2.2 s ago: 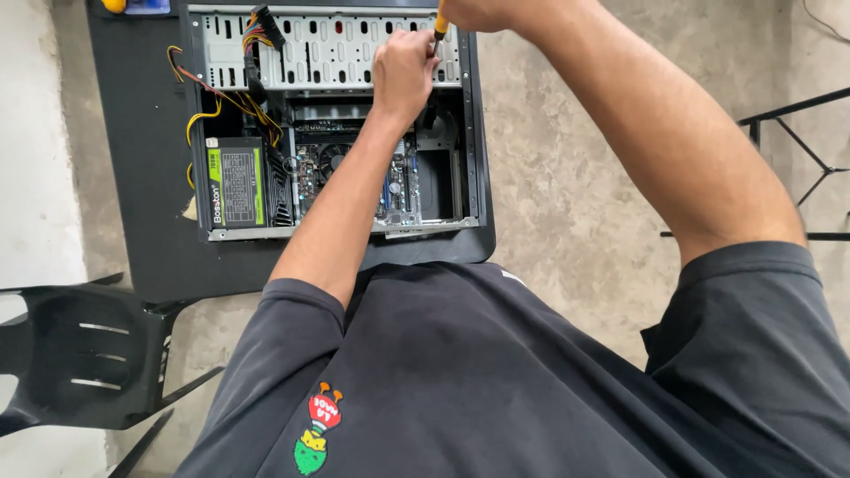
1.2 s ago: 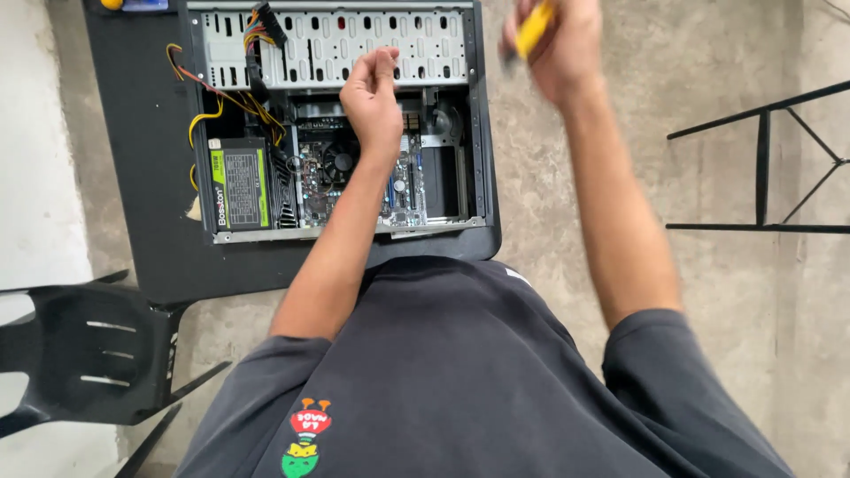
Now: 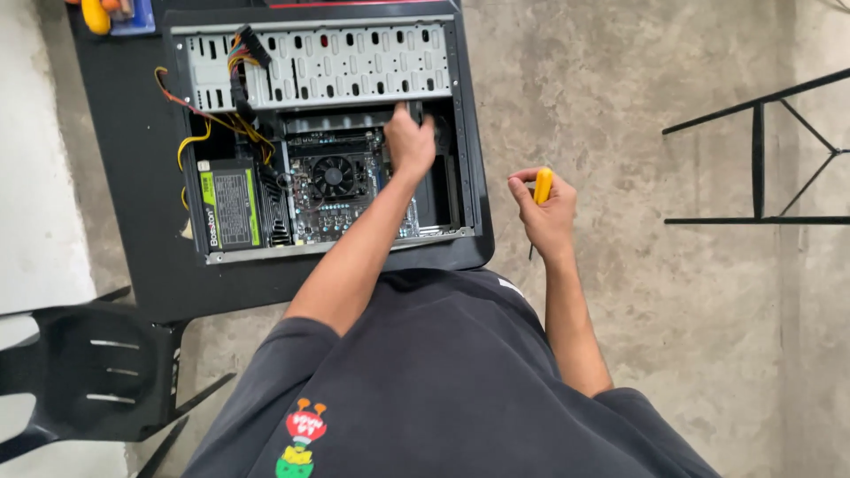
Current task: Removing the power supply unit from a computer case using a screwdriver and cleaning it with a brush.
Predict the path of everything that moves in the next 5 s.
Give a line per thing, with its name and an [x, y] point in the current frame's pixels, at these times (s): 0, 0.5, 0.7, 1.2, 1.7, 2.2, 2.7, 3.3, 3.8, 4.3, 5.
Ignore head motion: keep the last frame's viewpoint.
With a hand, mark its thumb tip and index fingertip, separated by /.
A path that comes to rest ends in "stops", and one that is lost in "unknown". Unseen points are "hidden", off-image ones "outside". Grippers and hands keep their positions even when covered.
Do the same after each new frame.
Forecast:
yellow-handled screwdriver: [541, 194] [494, 171] [488, 169] [488, 166] [484, 172] [486, 178] [484, 174] outside outside [486, 128] [395, 235]
hard disk drive: [416, 114] [417, 132] [421, 150] [327, 5] outside outside outside outside outside outside hidden
open computer case: [324, 133] [324, 133] [324, 133] [324, 133] [324, 133] [324, 133] [324, 133] [324, 133] [324, 133] [325, 129] [277, 137]
left hand: [429, 122]/[421, 113] [424, 169]/[412, 142] [427, 186]/[421, 177] [330, 66]/[317, 43] outside outside outside [188, 45]/[194, 42] [157, 257]/[160, 249] [227, 202]/[169, 173] [251, 259]/[211, 227]
right hand: [515, 178]/[514, 178] [465, 160]/[463, 160] [460, 155]/[458, 156] [462, 153]/[458, 154] [463, 158]/[460, 159] [465, 162]/[462, 165] [463, 162]/[462, 163] outside outside [455, 134]/[476, 105] [389, 201]/[387, 216]

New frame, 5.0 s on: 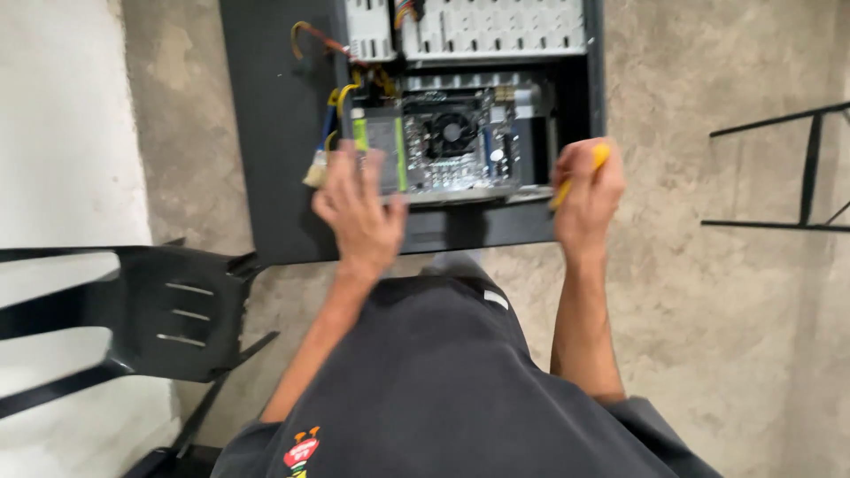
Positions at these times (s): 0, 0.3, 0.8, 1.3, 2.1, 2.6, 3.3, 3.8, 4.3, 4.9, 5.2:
yellow-handled screwdriver: [571, 183] [449, 256] [422, 254] [414, 260] [372, 263] [373, 257] [374, 263] stops
open computer case: [470, 82] [448, 152] stops
left hand: [404, 200]/[378, 165] [425, 265]/[437, 256] [406, 190]/[410, 178] [407, 142]/[406, 119] [401, 139]/[405, 115] [360, 201]/[345, 202] [378, 250]/[374, 241] [378, 251]/[388, 233] [384, 258]/[382, 236] stops
right hand: [582, 148]/[558, 166] [476, 237]/[459, 239] [427, 265]/[416, 279] [420, 267]/[405, 280] [381, 265]/[366, 283] [384, 263]/[363, 272] [383, 271]/[361, 276] [376, 283]/[366, 273] [371, 287]/[371, 274] [386, 286]/[375, 278] [391, 278]/[364, 282]

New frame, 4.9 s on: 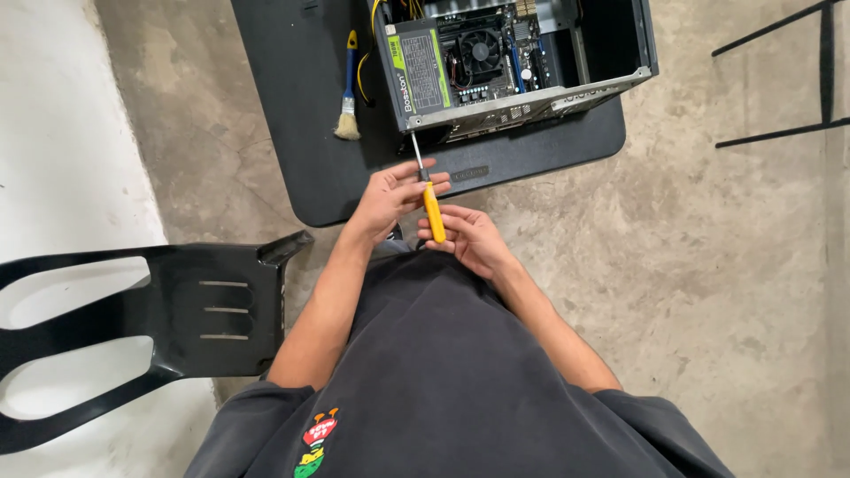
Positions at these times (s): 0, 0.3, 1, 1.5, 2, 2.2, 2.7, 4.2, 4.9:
yellow-handled screwdriver: [429, 190] [428, 189] [430, 189] [430, 190] [429, 222] [425, 226] [467, 235] [469, 173] [466, 175]
small silver screw: hidden hidden hidden [414, 135] [398, 177] hidden hidden hidden hidden
left hand: [429, 182]/[435, 159] [436, 183]/[435, 158] [414, 135]/[416, 139] [412, 138]/[421, 137] [395, 174]/[387, 176] [367, 157]/[355, 143] outside [445, 101]/[455, 109] [445, 102]/[456, 109]
right hand: [442, 211]/[426, 208] [447, 200]/[417, 212] [434, 195]/[439, 205] [422, 202]/[435, 195] [425, 231]/[430, 219] [425, 236]/[428, 227] [462, 241]/[470, 240] [476, 179]/[456, 181] [474, 180]/[450, 181]

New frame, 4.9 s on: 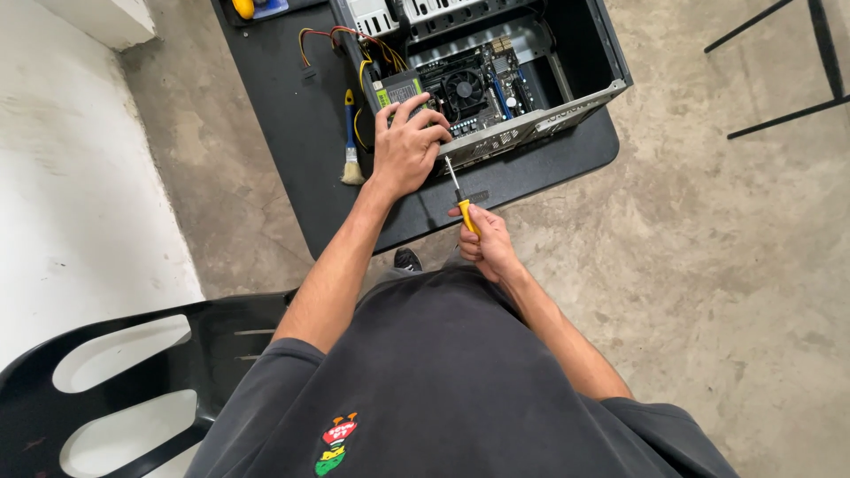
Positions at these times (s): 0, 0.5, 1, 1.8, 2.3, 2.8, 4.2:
left hand: [434, 141]/[445, 146] [447, 151]/[452, 141] [463, 201]/[453, 182] [468, 200]/[466, 177] [462, 201]/[464, 168] [463, 189]/[461, 171] [444, 162]/[452, 161]
right hand: [471, 207]/[449, 210] [469, 209]/[473, 201] [470, 211]/[456, 216] [475, 219]/[460, 225] [477, 223]/[467, 223] [463, 234]/[462, 226] [478, 228]/[469, 223]

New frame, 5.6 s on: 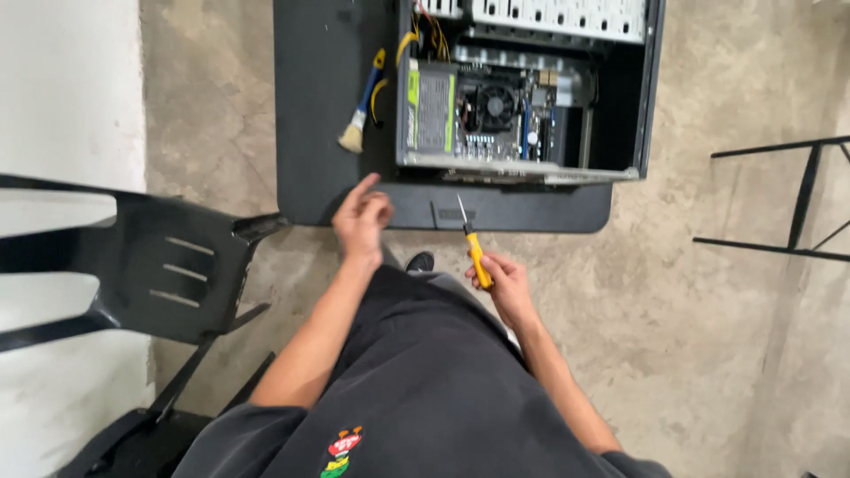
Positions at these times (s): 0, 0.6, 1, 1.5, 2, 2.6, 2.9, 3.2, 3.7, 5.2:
yellow-handled screwdriver: [473, 240] [435, 237] [419, 240] [424, 250] [433, 278] [429, 268] [403, 245] [405, 216] [397, 219] [390, 215]
left hand: [383, 194]/[375, 183] outside outside outside outside outside [295, 65]/[292, 63] [408, 212]/[408, 206] [400, 216]/[397, 209] [393, 204]/[401, 197]
right hand: [480, 259]/[471, 254] [437, 248]/[425, 249] [421, 253]/[411, 253] [426, 263]/[415, 262] [435, 290]/[424, 289] [428, 284]/[419, 283] [379, 266]/[392, 253] [404, 224]/[398, 217] [398, 222]/[395, 225] [382, 231]/[378, 232]

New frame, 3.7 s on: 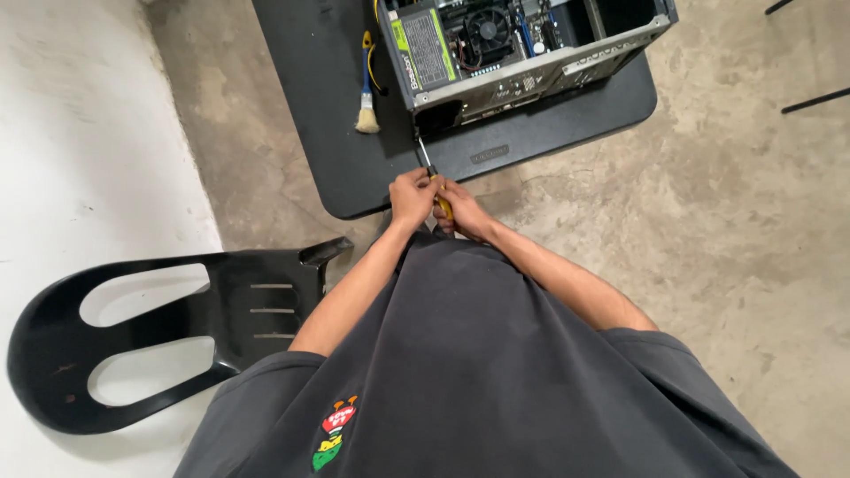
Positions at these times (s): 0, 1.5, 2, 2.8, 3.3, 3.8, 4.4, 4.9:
yellow-handled screwdriver: [436, 186] [427, 181] [429, 177] [434, 182] [434, 181] [432, 181] [434, 173] [440, 168]
left hand: [439, 184]/[434, 180] [426, 170]/[431, 162] [435, 164]/[436, 160] [442, 164]/[437, 158] [438, 164]/[431, 158] [438, 165]/[420, 154] [430, 155]/[431, 139] [428, 145]/[426, 134]
right hand: [436, 186]/[435, 189] [423, 196]/[421, 202] [430, 197]/[432, 195] [440, 197]/[430, 199] [441, 195]/[429, 197] [434, 200]/[432, 200] [440, 185]/[431, 192] [439, 176]/[446, 189]

